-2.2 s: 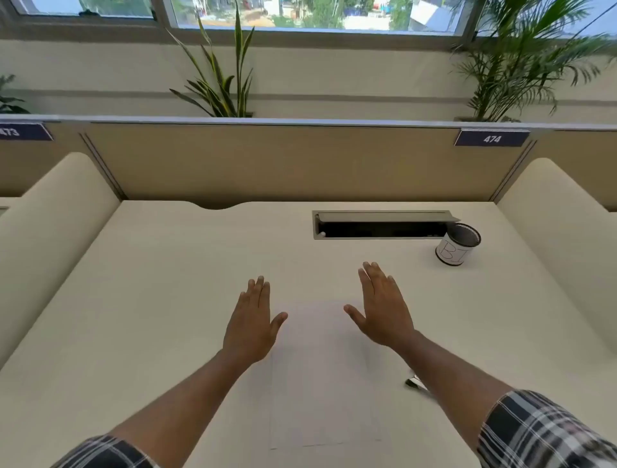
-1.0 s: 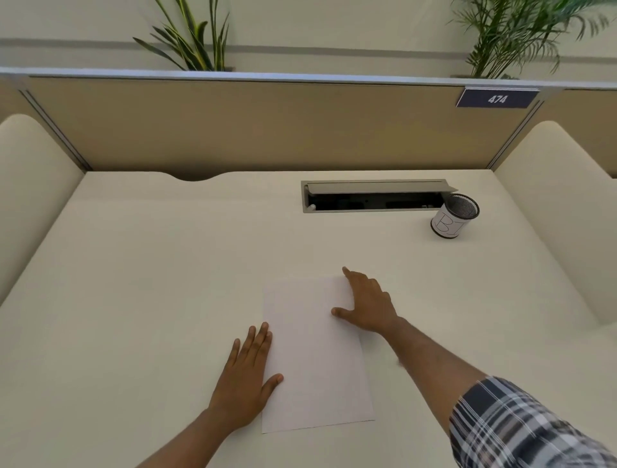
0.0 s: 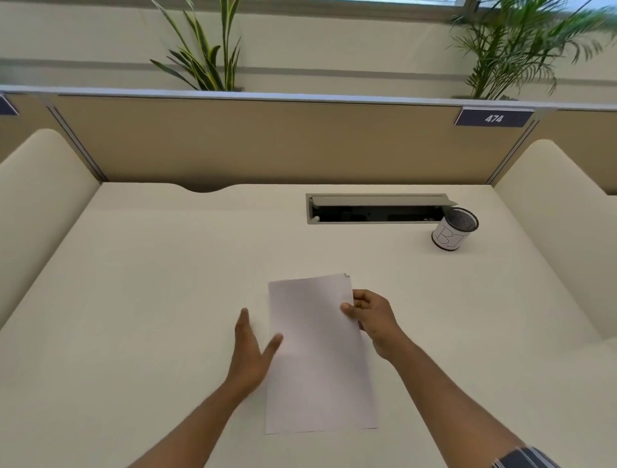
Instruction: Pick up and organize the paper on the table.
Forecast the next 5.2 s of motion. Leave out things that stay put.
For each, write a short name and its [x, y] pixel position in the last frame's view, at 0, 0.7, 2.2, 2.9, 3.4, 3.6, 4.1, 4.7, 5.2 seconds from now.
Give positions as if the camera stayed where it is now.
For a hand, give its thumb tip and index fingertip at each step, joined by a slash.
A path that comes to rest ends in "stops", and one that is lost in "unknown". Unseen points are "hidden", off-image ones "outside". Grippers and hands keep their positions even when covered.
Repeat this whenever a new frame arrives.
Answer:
white paper sheets: [316, 352] [308, 352] [322, 289] [313, 318] [316, 318] [315, 300] [311, 326] [321, 296] [323, 302]
left hand: [280, 335]/[246, 309] [271, 308]/[273, 307] [275, 299]/[275, 280] [273, 297]/[283, 296] [262, 312]/[247, 293] [256, 311]/[254, 306] [248, 329]/[247, 319] [272, 299]/[235, 269] [286, 331]/[290, 322]
right hand: [343, 308]/[344, 300] [369, 278]/[367, 275] [363, 292]/[365, 286] [366, 300]/[379, 268] [376, 309]/[376, 303] [369, 313]/[372, 307] [365, 332]/[397, 308] [357, 307]/[360, 300] [354, 332]/[350, 331]

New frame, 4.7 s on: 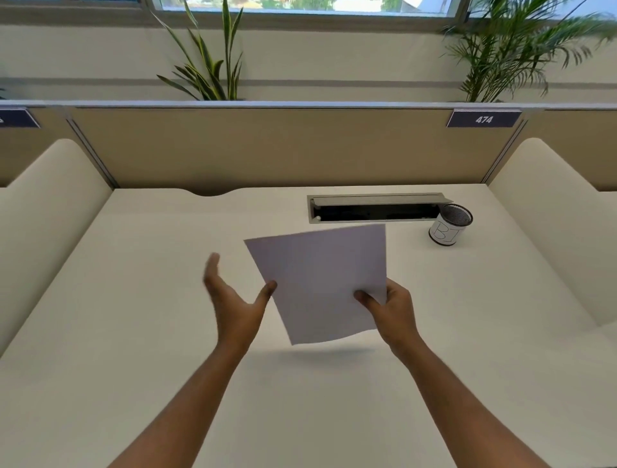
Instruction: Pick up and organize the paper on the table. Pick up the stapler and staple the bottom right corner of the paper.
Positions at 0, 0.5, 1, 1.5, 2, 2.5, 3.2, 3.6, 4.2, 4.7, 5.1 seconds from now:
white paper sheets: [323, 285] [326, 293] [323, 286] [319, 295] [310, 292] [307, 284] [299, 279] [300, 279] stops
small metal stapler: [427, 359] [427, 359] [427, 359] [427, 359] [425, 350] [403, 344] [374, 358] [374, 359] [375, 355] stops
left hand: [276, 286]/[242, 260] [290, 318]/[294, 310] [293, 325]/[292, 314] [299, 336]/[294, 328] [294, 339]/[289, 331] [292, 332]/[285, 323] [282, 330]/[276, 321] [282, 331]/[275, 321] [285, 331]/[281, 321] stops
right hand: [356, 293]/[359, 287] [355, 320]/[350, 318] [357, 323]/[355, 312] [363, 334]/[361, 328] [402, 357]/[414, 337] [391, 353]/[391, 343] [362, 352]/[356, 351] [363, 353]/[357, 352] [362, 348]/[359, 354] [362, 347]/[359, 356] [362, 347]/[359, 361]

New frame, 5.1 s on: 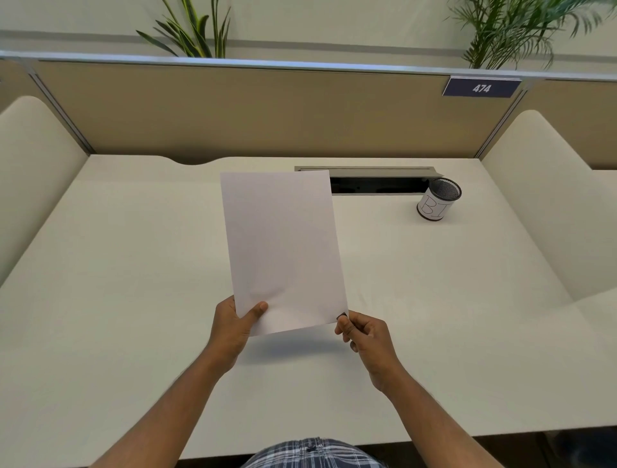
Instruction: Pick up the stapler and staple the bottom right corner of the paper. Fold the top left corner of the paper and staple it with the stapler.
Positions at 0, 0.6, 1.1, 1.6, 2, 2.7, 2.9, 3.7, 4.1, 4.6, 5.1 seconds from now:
white paper sheets: [284, 251] [282, 251] [274, 249] [275, 248] [277, 247] [268, 252] [269, 255] [279, 250] [281, 249] [285, 267] [288, 295]
small metal stapler: [346, 323] [345, 324] [351, 319] [356, 311] [358, 308] [371, 309] [372, 310] hidden hidden [382, 330] [382, 330]
left hand: [264, 301]/[260, 292] [263, 302]/[258, 293] [259, 301]/[255, 292] [261, 298]/[256, 289] [263, 298]/[259, 288] [259, 300]/[256, 292] [260, 300]/[257, 292] [265, 297]/[262, 288] [266, 295]/[262, 287] [266, 303]/[266, 297] [289, 282]/[279, 267]
right hand: [339, 318]/[337, 331] [339, 316]/[336, 332] [351, 306]/[338, 316] [338, 310]/[346, 321] [339, 308]/[347, 318] [366, 314]/[367, 314] [372, 327]/[377, 309] [341, 301]/[342, 306] [344, 303]/[345, 299] [348, 300]/[344, 288] [321, 299]/[323, 298]

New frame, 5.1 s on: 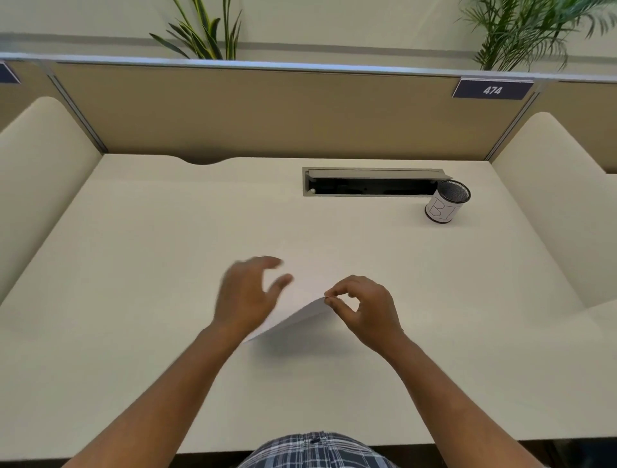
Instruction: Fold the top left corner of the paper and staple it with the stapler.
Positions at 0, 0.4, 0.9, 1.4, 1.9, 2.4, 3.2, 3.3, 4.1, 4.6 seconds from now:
white paper sheets: [294, 294] [302, 305] [310, 305] [317, 307] [315, 298] [324, 316] [291, 329] [288, 331] [278, 335] [278, 340]
small metal stapler: [388, 326] [388, 326] [388, 326] [388, 326] [388, 326] [388, 326] [388, 326] [388, 326] [381, 318] [378, 303]
left hand: [296, 281]/[285, 266] [312, 288]/[315, 284] [312, 273]/[317, 276] [315, 261]/[317, 264] [315, 253]/[317, 248] [324, 264]/[318, 250] [300, 255]/[304, 257] [300, 257]/[305, 261] [297, 273]/[300, 280] [300, 275]/[302, 282]
right hand: [327, 298]/[329, 298] [324, 289]/[325, 282] [334, 281]/[325, 286] [335, 273]/[331, 274] [333, 266]/[331, 264] [332, 261]/[323, 252] [325, 263]/[328, 257] [325, 267]/[330, 262] [378, 332]/[391, 320] [377, 307]/[384, 303]

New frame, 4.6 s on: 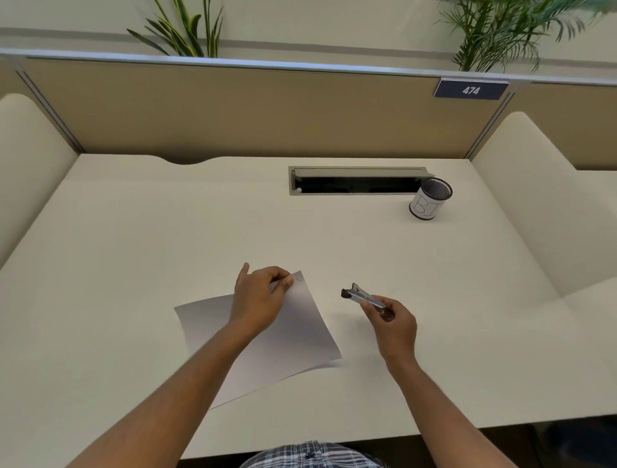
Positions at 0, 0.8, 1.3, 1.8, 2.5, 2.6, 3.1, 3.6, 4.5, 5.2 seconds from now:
white paper sheets: [268, 340] [275, 331] [278, 326] [281, 324] [288, 324] [287, 323] [285, 324] [289, 331] [293, 340] [296, 336]
small metal stapler: [366, 299] [335, 280] [342, 278] [339, 279] [348, 276] [348, 275] [344, 280] [346, 285] [352, 294] [362, 286]
left hand: [288, 274]/[291, 281] [302, 272]/[306, 271] [310, 268]/[314, 268] [316, 266]/[317, 268] [318, 267]/[318, 268] [319, 266]/[319, 268] [324, 268]/[322, 271] [326, 277]/[325, 279] [330, 285]/[334, 290] [324, 280]/[325, 283]
right hand: [365, 304]/[372, 300] [338, 281]/[329, 277] [338, 281]/[338, 269] [338, 273]/[336, 270] [348, 272]/[349, 269] [347, 272]/[348, 269] [345, 276]/[347, 276] [346, 282]/[348, 282] [334, 297]/[353, 294] [354, 284]/[363, 292]

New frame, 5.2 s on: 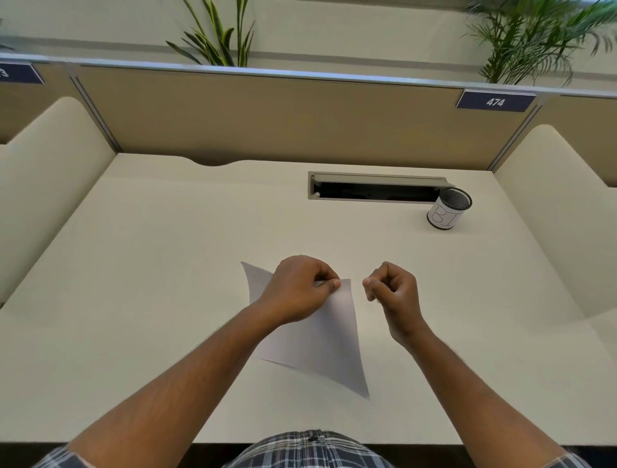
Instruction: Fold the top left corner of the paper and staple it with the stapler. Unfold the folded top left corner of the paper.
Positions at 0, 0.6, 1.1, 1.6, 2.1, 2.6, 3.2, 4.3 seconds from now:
white paper sheets: [307, 330] [290, 325] [294, 317] [296, 319] stops
small metal stapler: [373, 287] hidden hidden [422, 279] [422, 282] [419, 289] [426, 287] [425, 284]
left hand: [336, 278]/[338, 282] [316, 272]/[319, 280] [316, 261]/[318, 267] [318, 261]/[321, 267] stops
right hand: [366, 284]/[374, 293] [403, 283]/[412, 295] [412, 272]/[422, 278] [418, 282]/[425, 285] [427, 284]/[421, 281] [423, 288]/[411, 285] [426, 287]/[416, 285] [421, 283]/[424, 291]

